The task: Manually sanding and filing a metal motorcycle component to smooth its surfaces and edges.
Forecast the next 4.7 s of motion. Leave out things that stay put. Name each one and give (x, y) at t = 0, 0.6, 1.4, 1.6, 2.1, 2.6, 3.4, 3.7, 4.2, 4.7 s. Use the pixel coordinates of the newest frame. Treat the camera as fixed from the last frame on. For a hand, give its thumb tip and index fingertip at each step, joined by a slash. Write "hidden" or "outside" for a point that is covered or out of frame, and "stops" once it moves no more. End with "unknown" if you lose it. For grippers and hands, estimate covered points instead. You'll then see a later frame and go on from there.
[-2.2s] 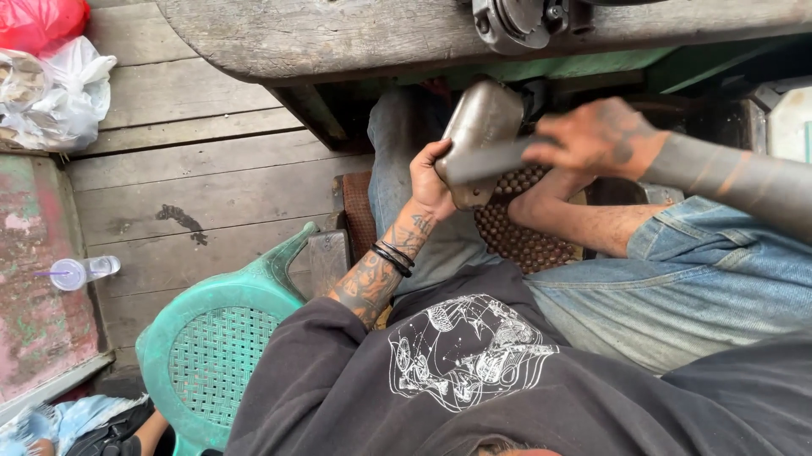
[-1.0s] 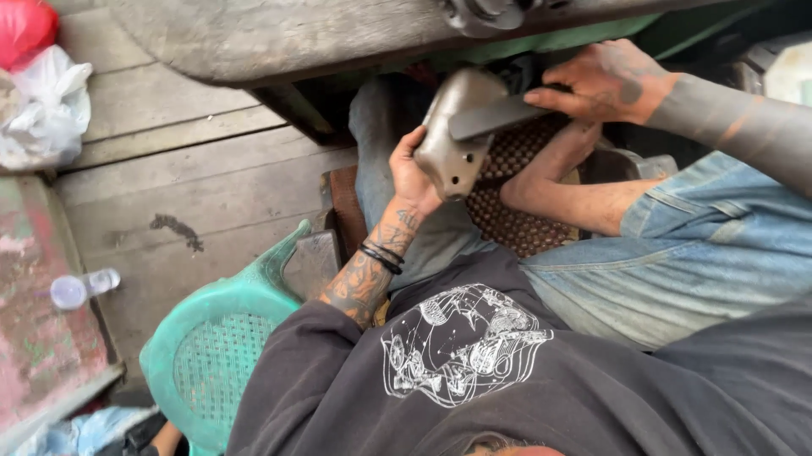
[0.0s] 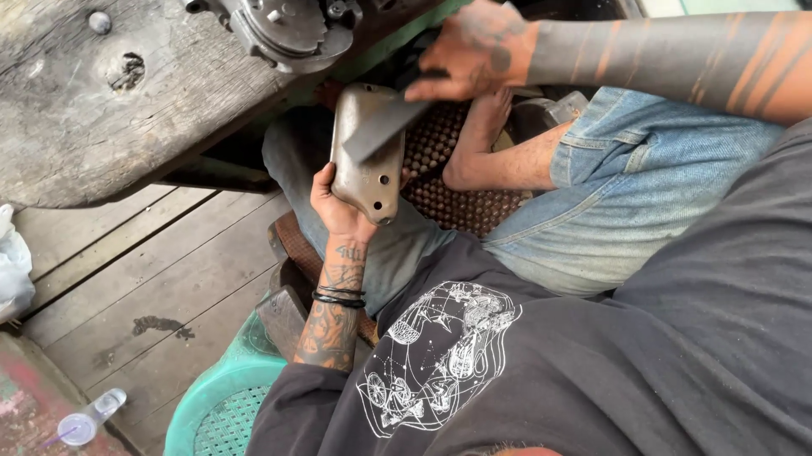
silver metal motorcycle cover: (368, 152) (374, 152) (379, 147) (380, 150) (384, 147) (389, 152) (386, 149) (377, 151) (381, 145) (376, 154)
dark gray wire brush: (406, 109) (398, 99) (414, 149) (414, 82) (414, 161) (409, 117) (414, 86) (410, 92) (414, 152) (408, 110)
left hand: (332, 162)/(361, 142) (337, 165)/(365, 149) (345, 164)/(382, 146) (344, 162)/(374, 145) (351, 163)/(376, 153) (355, 163)/(379, 152) (348, 157)/(378, 146) (341, 160)/(377, 139) (344, 161)/(377, 144) (340, 165)/(373, 144)
right hand: (408, 104)/(448, 79) (404, 104)/(436, 80) (413, 136)/(449, 114) (412, 87)/(447, 67) (404, 148)/(456, 128) (406, 116)/(441, 100) (414, 87)/(452, 74) (407, 97)/(454, 87) (412, 141)/(455, 117) (413, 113)/(445, 89)

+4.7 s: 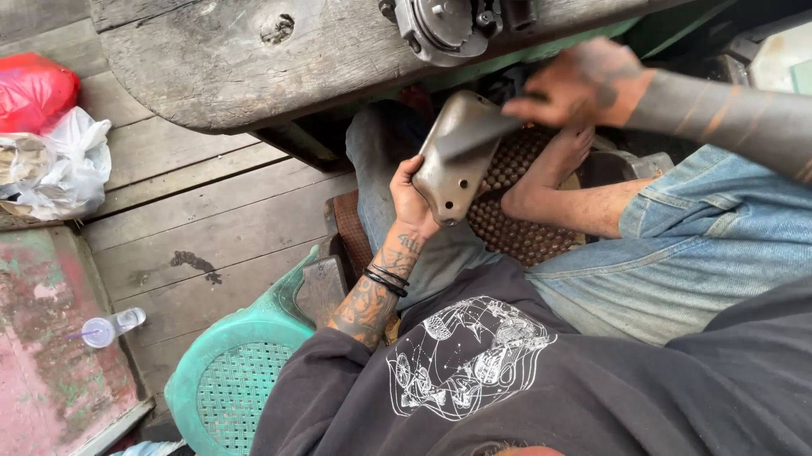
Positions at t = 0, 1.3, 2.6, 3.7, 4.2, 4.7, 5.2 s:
silver metal motorcycle cover: (457, 156) (476, 172) (466, 154) (469, 155) (468, 157) (461, 148) (457, 143)
dark gray wire brush: (500, 124) (493, 159) (500, 166) (499, 174) (509, 112) (494, 170) (514, 111)
left hand: (422, 156)/(456, 147) (441, 168)/(485, 162) (428, 158)/(462, 153) (433, 161)/(463, 157) (430, 162)/(458, 156) (426, 155)/(455, 151) (430, 155)/(453, 145)
right hand: (506, 127)/(539, 114) (496, 145)/(537, 142) (504, 154)/(542, 145) (498, 163)/(535, 147) (509, 117)/(558, 112) (492, 154)/(538, 150) (513, 106)/(559, 113)

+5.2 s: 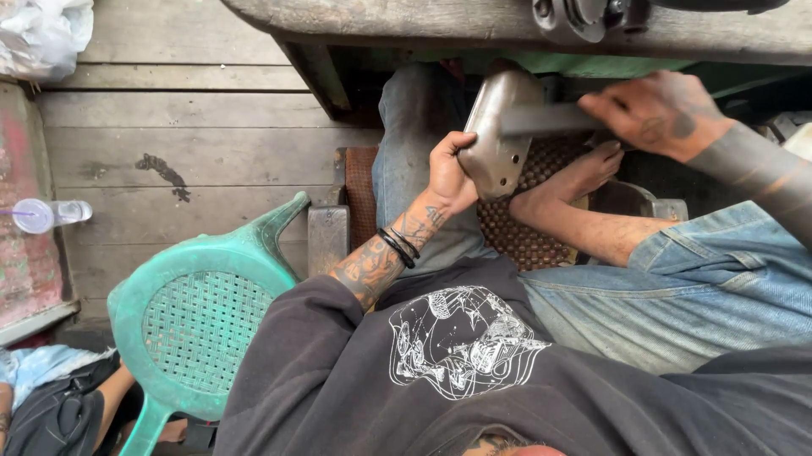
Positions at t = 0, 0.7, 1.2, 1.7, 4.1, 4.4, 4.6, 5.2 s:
silver metal motorcycle cover: (501, 132) (508, 135) (506, 137) (506, 139) (482, 365) (456, 349) (464, 360) (455, 298)
dark gray wire brush: (571, 118) (577, 125) (581, 130) (571, 137) (682, 399) (555, 299) (550, 291) (515, 300)
left hand: (471, 135)/(496, 133) (474, 118)/(513, 123) (480, 129)/(505, 135) (476, 134)/(497, 137) (472, 367)/(497, 346) (461, 340)/(483, 320) (484, 361)/(497, 315) (457, 278)/(478, 279)
right hand: (575, 112)/(611, 134) (616, 107)/(616, 113) (602, 112)/(624, 125) (590, 138)/(603, 123) outside/(670, 366) (565, 347)/(565, 306) (548, 335)/(565, 297) (524, 338)/(518, 315)

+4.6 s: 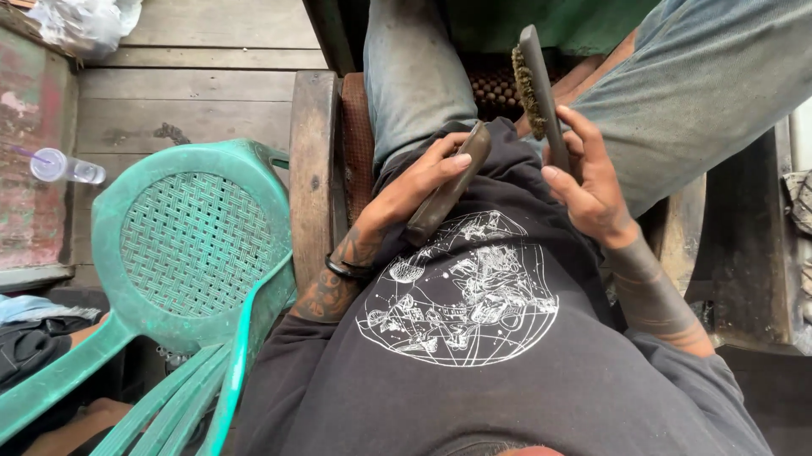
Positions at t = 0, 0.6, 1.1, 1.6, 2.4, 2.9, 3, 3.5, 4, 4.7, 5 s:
silver metal motorcycle cover: (449, 181) (448, 175) (451, 162) (450, 163) (459, 156) (440, 161) stops
dark gray wire brush: (542, 101) (506, 132) (489, 151) (490, 146) (499, 134) (504, 150) stops
left hand: (468, 155)/(485, 134) (447, 136)/(472, 161) (463, 146)/(474, 154) (474, 151)/(481, 139) (485, 209)/(470, 143) (438, 197)/(433, 206) (440, 200)/(428, 208) (440, 194)/(423, 200) (440, 194)/(422, 199) (441, 196)/(431, 206) (442, 195)/(433, 205)
right hand: (545, 166)/(558, 107) (520, 189)/(510, 145) (511, 194)/(500, 150) (514, 191)/(505, 146) (510, 182)/(511, 134) (524, 194)/(515, 148) (523, 198)/(515, 153) stops

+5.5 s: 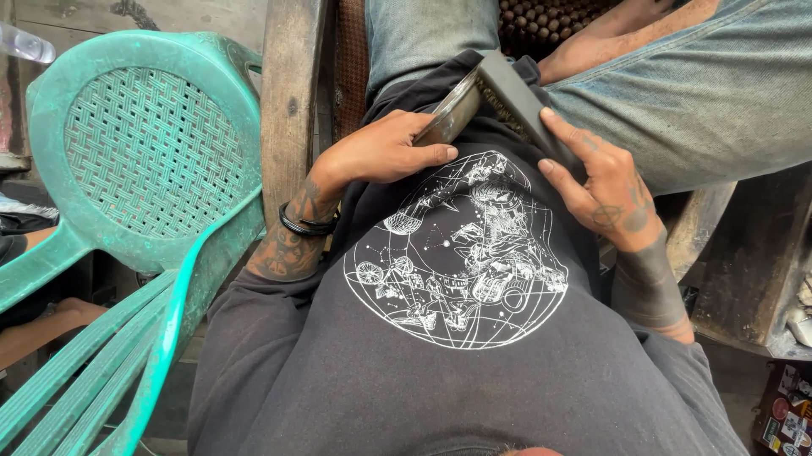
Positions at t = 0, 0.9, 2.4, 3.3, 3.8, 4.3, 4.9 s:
left hand: (452, 150)/(440, 156) (449, 155)/(432, 158) (451, 152)/(423, 153) (454, 155)/(426, 155) (452, 150)/(421, 150) stops

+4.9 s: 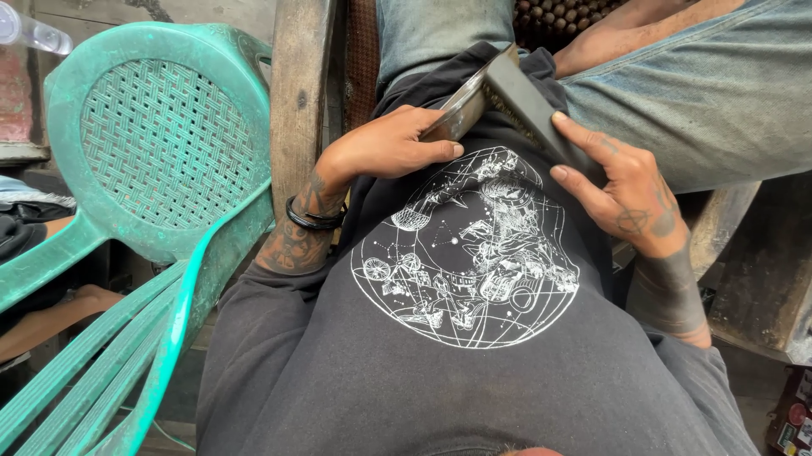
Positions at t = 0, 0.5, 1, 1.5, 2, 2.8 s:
dark gray wire brush: (535, 111) (541, 106) (546, 100) (547, 100) (538, 110) (527, 128)

